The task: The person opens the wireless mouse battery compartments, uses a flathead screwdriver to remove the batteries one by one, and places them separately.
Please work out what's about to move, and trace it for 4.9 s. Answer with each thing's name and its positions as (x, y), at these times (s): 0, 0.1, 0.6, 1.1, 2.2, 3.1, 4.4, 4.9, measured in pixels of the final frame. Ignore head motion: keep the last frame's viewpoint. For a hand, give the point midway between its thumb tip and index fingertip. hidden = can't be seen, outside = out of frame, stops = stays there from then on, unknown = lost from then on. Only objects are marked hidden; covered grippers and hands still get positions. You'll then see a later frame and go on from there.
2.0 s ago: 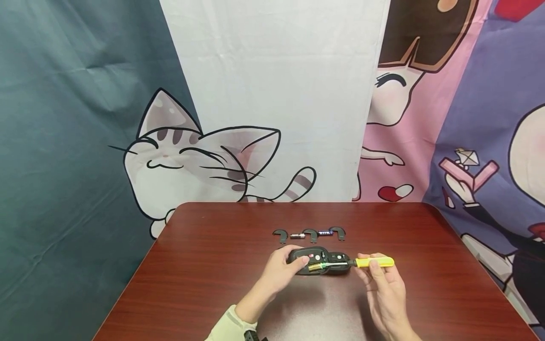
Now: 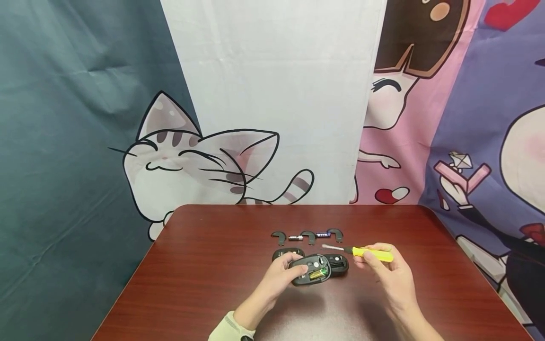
yellow-handled flathead screwdriver: (357, 251) (355, 252) (355, 255) (363, 252) (379, 251) (373, 253) (379, 252) (379, 252)
black wireless mouse: (310, 270) (310, 271) (311, 276) (311, 277) (326, 281) (332, 280) (333, 275) (333, 275)
gold and green battery: (318, 274) (319, 275) (320, 278) (322, 280) (336, 283) (342, 283) (342, 278) (342, 278)
left hand: (307, 266) (307, 267) (310, 272) (311, 275) (325, 278) (329, 278) (331, 272) (331, 271)
right hand: (367, 253) (364, 256) (357, 258) (366, 256) (382, 255) (376, 259) (363, 258) (353, 274)

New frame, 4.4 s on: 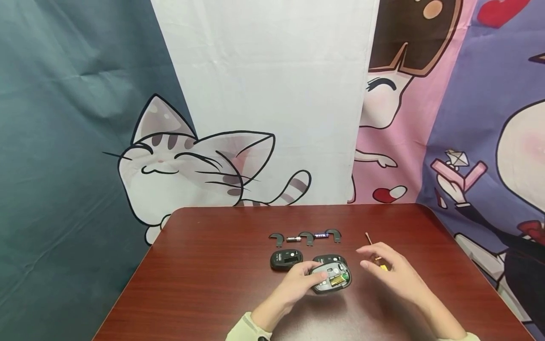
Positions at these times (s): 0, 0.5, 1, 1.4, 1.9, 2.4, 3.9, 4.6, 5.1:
black wireless mouse: (330, 277) (331, 276) (333, 277) (334, 278) (338, 278) (342, 272) (358, 261) (363, 263) (367, 263)
gold and green battery: (340, 279) (340, 279) (343, 280) (344, 279) (348, 280) (353, 275) (362, 234) (355, 231) (356, 234)
left hand: (328, 273) (328, 272) (331, 273) (332, 274) (336, 274) (339, 270) (354, 255) (359, 254) (356, 258)
right hand: (360, 259) (350, 275) (350, 281) (351, 282) (355, 283) (364, 278) (370, 235) (362, 231) (361, 234)

